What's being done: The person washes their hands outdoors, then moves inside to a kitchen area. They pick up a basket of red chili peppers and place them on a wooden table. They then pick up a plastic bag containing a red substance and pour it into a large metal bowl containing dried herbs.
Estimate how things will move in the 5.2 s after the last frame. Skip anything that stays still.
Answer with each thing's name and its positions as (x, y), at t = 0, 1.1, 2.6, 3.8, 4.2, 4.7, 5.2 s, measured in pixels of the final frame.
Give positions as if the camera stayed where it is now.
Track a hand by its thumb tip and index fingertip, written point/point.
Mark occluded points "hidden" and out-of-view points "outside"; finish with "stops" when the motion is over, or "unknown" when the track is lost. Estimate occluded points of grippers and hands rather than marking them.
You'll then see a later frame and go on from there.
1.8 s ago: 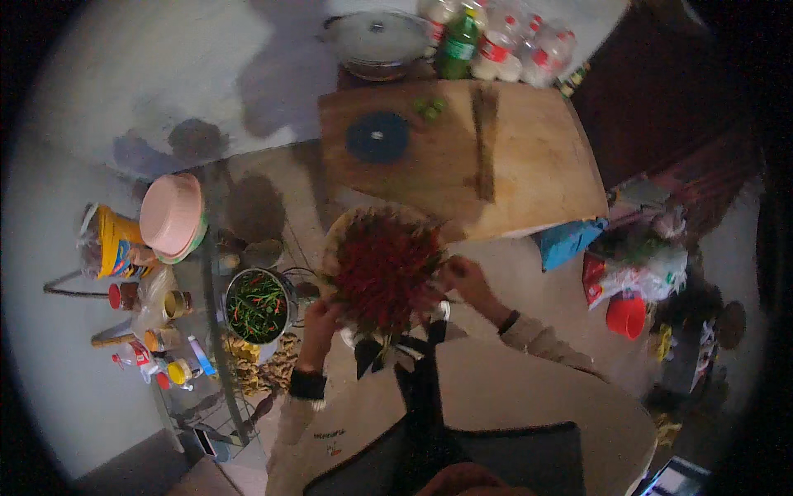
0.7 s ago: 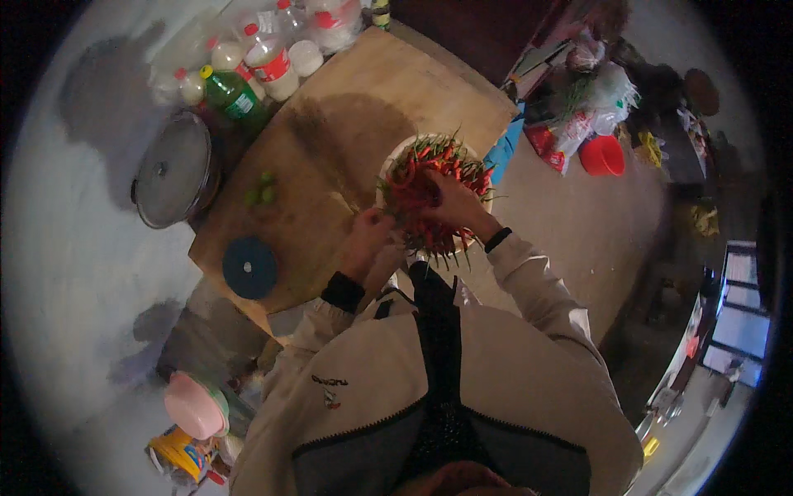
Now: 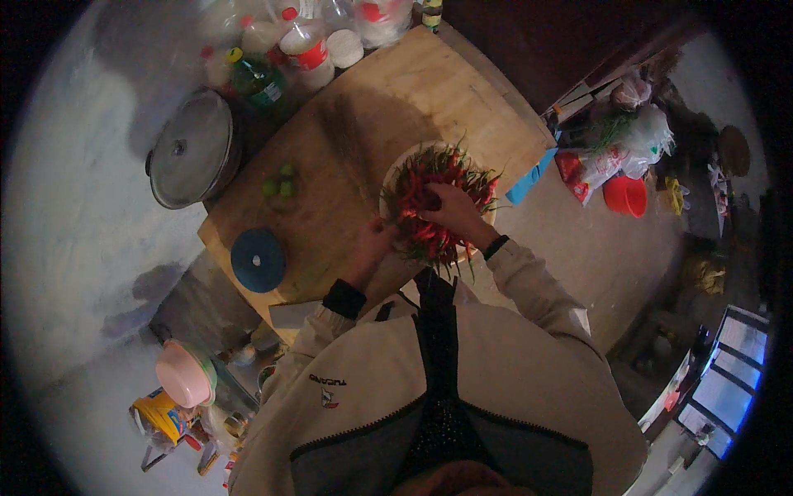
round pale plastic basket: (435, 201) (432, 193) (413, 202) (414, 205) (414, 202) (419, 198) (423, 213)
handful of red chili peppers: (424, 201) (459, 164) (439, 111) stops
single red chili pepper: hidden hidden hidden (509, 101) (514, 150) (509, 143) (509, 143)
left hand: (396, 225)/(396, 223) (391, 215)/(390, 216) (369, 230)/(371, 229) (369, 231)/(370, 229) (370, 226)/(372, 231) (377, 226)/(379, 224) (380, 234)/(381, 232)
right hand: (421, 217)/(429, 183) (480, 152)/(462, 150) (465, 89)/(465, 84) (522, 110)/(523, 111) (519, 154)/(522, 146) (436, 227)/(412, 201) (429, 252)/(399, 239)

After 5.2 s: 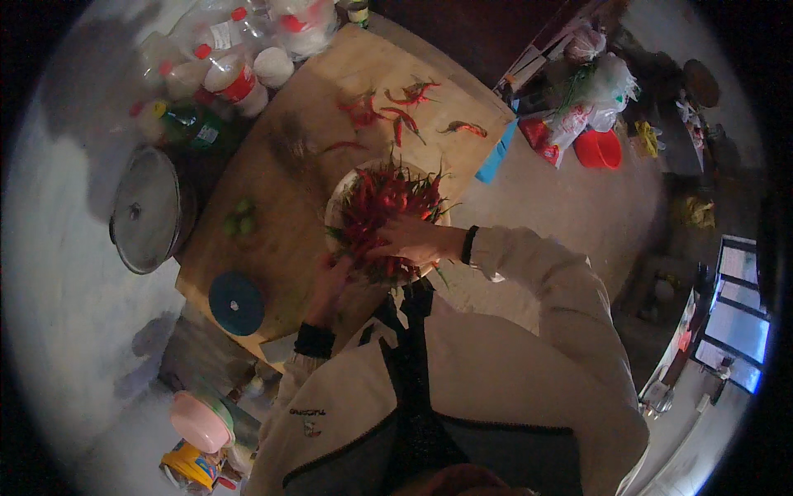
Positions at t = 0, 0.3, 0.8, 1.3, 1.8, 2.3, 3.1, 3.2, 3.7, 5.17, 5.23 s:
round pale plastic basket: (389, 221) (388, 222) (383, 219) (365, 216) (331, 242) (300, 248) (265, 240) (263, 243) (267, 240) (282, 235) (282, 236)
handful of red chili peppers: (382, 246) (383, 237) (390, 183) (387, 114) (388, 116) (358, 160) (329, 188) (322, 189) (346, 161) (362, 182) (363, 182)
left hand: (348, 253)/(350, 249) (346, 256)/(347, 250) (346, 253)/(350, 249) (333, 257)/(334, 255) (304, 287)/(305, 291) (284, 301)/(286, 297) (255, 296)/(259, 291) (254, 299)/(258, 293) (252, 297)/(258, 295) (263, 288)/(265, 284) (265, 289)/(266, 285)
right hand: (403, 260)/(370, 254) (398, 255)/(371, 234) (391, 199)/(384, 179) (391, 124)/(388, 125) (392, 102)/(387, 106) (360, 160)/(360, 156) (317, 206)/(315, 184) (311, 208)/(308, 185) (348, 168)/(351, 153) (379, 216)/(372, 205) (382, 212)/(374, 201)

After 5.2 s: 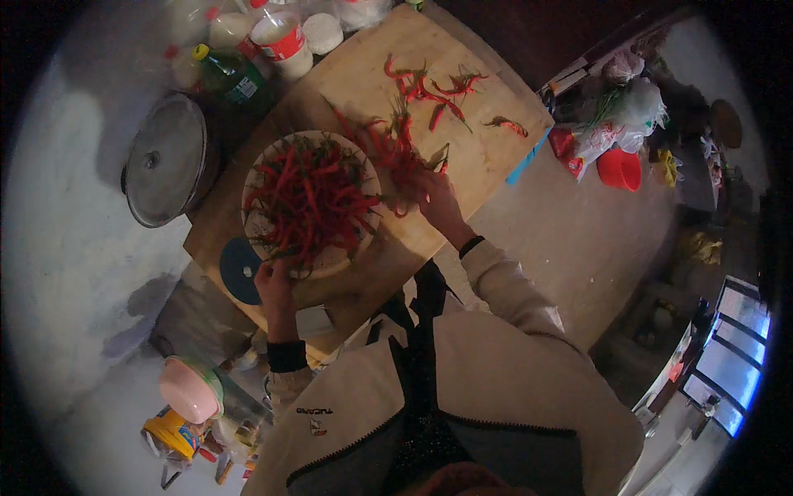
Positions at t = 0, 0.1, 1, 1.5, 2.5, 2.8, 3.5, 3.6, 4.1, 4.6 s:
round pale plastic basket: (311, 203) (311, 205) (345, 200) (368, 194) (359, 210) (361, 193) (355, 200) stops
handful of red chili peppers: (400, 161) (400, 162) (415, 148) stops
handful of red chili peppers: hidden hidden hidden (372, 196) (376, 207) (386, 165) (367, 81) (368, 82) (386, 64) (389, 63)
left hand: (284, 256)/(285, 253) (285, 258)/(286, 254) (309, 248)/(313, 248) (335, 244)/(336, 244) (329, 256)/(331, 254) (330, 241)/(333, 240) (330, 250)/(331, 255) (328, 251)/(330, 256) (328, 247)/(329, 246) (328, 250)/(327, 243)
right hand: (414, 198)/(408, 186) (417, 195)/(410, 183) (385, 231)/(380, 202) (374, 227)/(365, 179) (379, 218)/(373, 196) (393, 185)/(379, 157) (367, 87)/(363, 75) (373, 86)/(370, 75) (399, 49)/(396, 44) (429, 49)/(421, 33)

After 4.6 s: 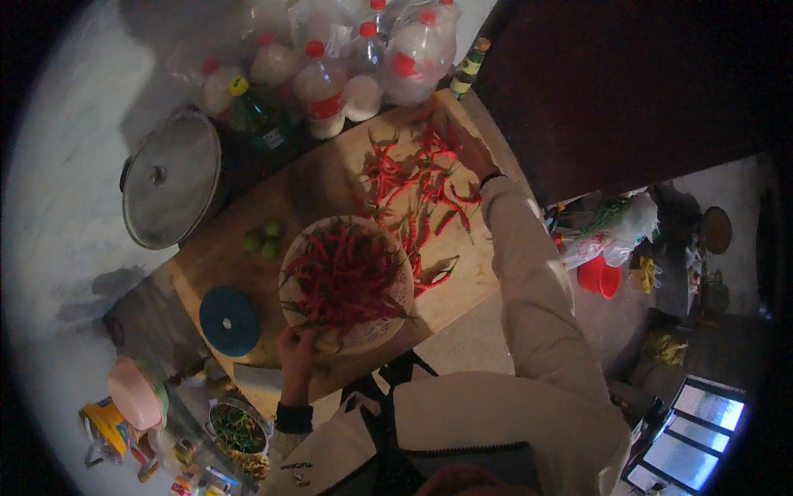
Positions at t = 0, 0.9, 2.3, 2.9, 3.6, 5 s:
round pale plastic basket: (347, 285) (368, 278) (386, 277) (370, 265) (329, 285) (332, 283)
handful of red chili peppers: hidden (371, 259) (443, 213) (453, 121) (423, 137) (427, 142)
left hand: (313, 329)/(313, 320) (329, 320)/(329, 321) (347, 313)/(347, 307) (338, 308)/(334, 304) (302, 335)/(304, 329) (304, 330)/(305, 324)
right hand: (457, 145)/(454, 126) (381, 272)/(372, 235) (428, 253)/(433, 236) (450, 123)/(455, 121) (431, 122)/(436, 127) (347, 271)/(343, 233)

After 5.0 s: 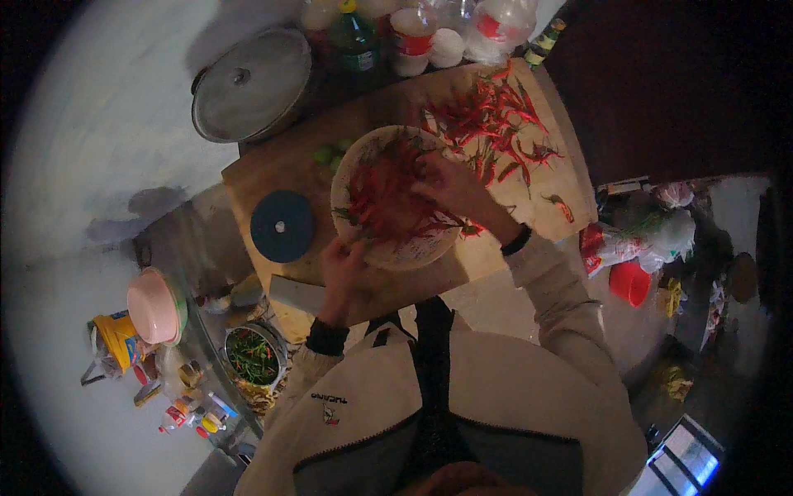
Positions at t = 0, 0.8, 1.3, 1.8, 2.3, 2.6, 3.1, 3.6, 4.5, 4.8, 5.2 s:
round pale plastic basket: (399, 198) (437, 213) (446, 205) (412, 198) (401, 197) (403, 197) (393, 200) (407, 196) stops
handful of red chili peppers: (403, 188) (444, 217) (511, 184) (509, 168) (506, 187) (521, 164) (533, 151) (537, 159) (527, 170) (521, 156) (512, 139)
left hand: (362, 240)/(363, 236) (392, 246)/(393, 241) (402, 235)/(403, 232) (374, 237)/(374, 231) (363, 236)/(363, 231) (363, 235)/(362, 232) (356, 242)/(354, 234) (365, 234)/(364, 228) stops
right hand: (418, 187)/(419, 153) (431, 221)/(436, 203) (542, 184)/(542, 174) (521, 180)/(523, 176) (521, 193)/(525, 193) (541, 160)/(546, 163) (545, 133)/(545, 138) (561, 149)/(558, 151) (546, 171)/(554, 161) (535, 156)/(538, 146) (524, 137)/(522, 129)

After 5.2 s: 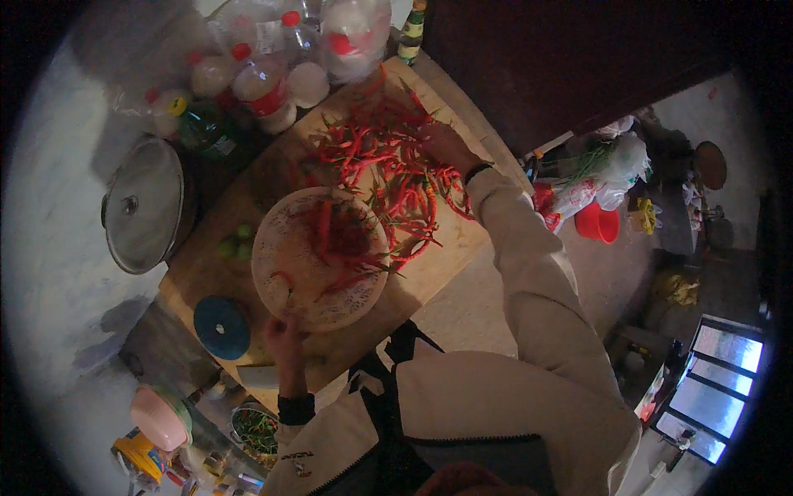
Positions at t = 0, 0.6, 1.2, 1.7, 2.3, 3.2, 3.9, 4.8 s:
round pale plastic basket: (320, 259) (320, 251) (323, 261) (334, 282) (289, 342) (259, 360) (260, 353) (237, 355)
bundle of dried brown stalks: (273, 218) (273, 218) (273, 218) (273, 218) (273, 218) (273, 218) (273, 218) (300, 309)
handful of red chili peppers: (418, 143) (434, 158) stops
left hand: (293, 313)/(289, 306) (294, 307)/(293, 301) (302, 316)/(304, 313) (311, 330)/(311, 326) (280, 389)/(279, 381) (265, 411)/(265, 404) (262, 404)/(262, 397) (245, 408)/(243, 398)
right hand: (422, 143)/(418, 134) (375, 237)/(367, 216) (368, 274)/(359, 243) (357, 286)/(337, 270) (315, 357)/(296, 336) (318, 304)/(318, 274) (310, 307)/(310, 285) (348, 317)/(347, 292)

